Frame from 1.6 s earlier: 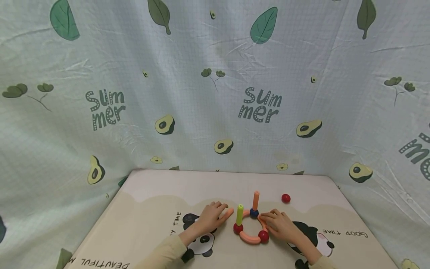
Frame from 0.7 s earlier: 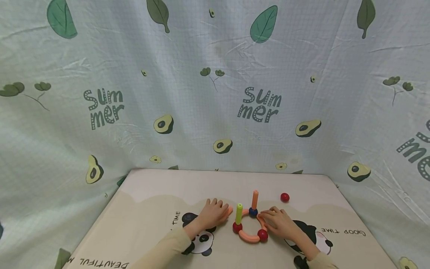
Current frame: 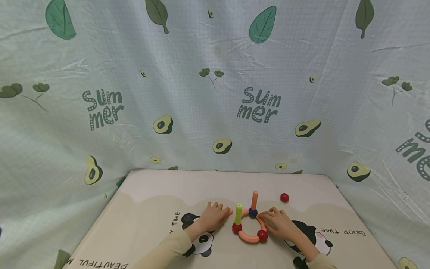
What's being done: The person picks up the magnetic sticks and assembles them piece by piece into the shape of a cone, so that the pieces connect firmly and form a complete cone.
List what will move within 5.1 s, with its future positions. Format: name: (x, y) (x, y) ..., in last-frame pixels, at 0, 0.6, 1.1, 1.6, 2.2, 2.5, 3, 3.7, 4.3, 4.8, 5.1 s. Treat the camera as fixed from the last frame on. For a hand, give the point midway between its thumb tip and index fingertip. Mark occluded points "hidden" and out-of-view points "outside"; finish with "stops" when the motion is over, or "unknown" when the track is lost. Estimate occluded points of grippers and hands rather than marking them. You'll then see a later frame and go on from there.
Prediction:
orange straight magnetic stick: (226, 215) (225, 217) (225, 219) (224, 221) (229, 226) (236, 228) (250, 228) (264, 223) stops
left hand: (224, 214) (222, 216) (222, 217) (222, 221) (231, 224) (236, 225) (249, 223) (263, 219) (263, 221) (261, 220) (258, 223)
right hand: (258, 221) (256, 214) (253, 202) (253, 195) stops

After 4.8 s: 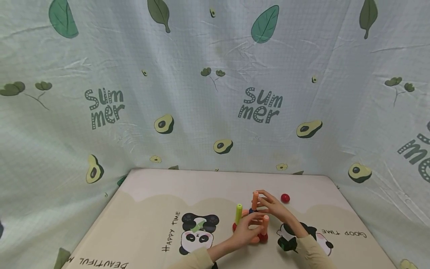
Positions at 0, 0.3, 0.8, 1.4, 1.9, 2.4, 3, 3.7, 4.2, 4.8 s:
left hand: (262, 221) (259, 223) (246, 218) (234, 207) (239, 207) (239, 207) stops
right hand: (254, 196) (254, 196) (255, 196) (260, 196) (270, 195) (280, 192) (280, 194) (279, 198) stops

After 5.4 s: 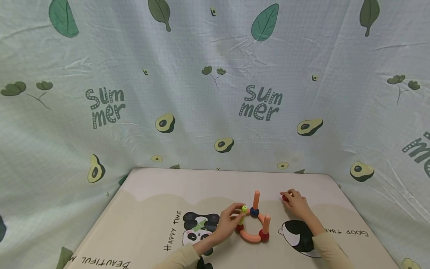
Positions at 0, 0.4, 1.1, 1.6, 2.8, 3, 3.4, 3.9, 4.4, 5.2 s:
red magnetic ball: (286, 197) (281, 197) (271, 196) (262, 197) (247, 200) stops
right hand: (279, 198) (276, 197) (265, 197) (258, 198) (242, 201) (242, 202) (242, 202) (243, 200) (249, 198) (260, 189)

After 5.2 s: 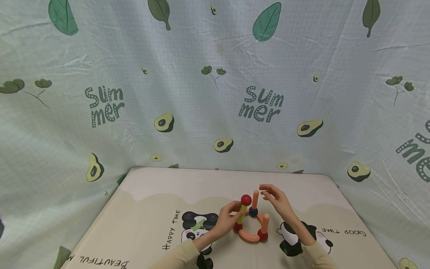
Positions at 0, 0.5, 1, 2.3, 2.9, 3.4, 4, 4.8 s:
right hand: (259, 189) (260, 189) (258, 190) (252, 197) (250, 200) (249, 202) (249, 202) (255, 201)

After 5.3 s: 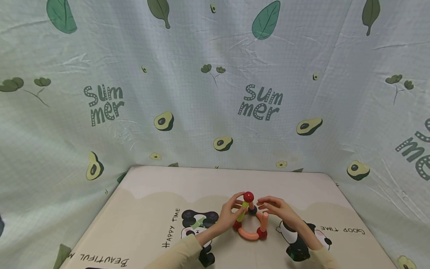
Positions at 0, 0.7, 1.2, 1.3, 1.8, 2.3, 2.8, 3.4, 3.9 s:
right hand: (259, 202) (265, 215) (263, 219) (263, 219) (260, 218) (257, 216) stops

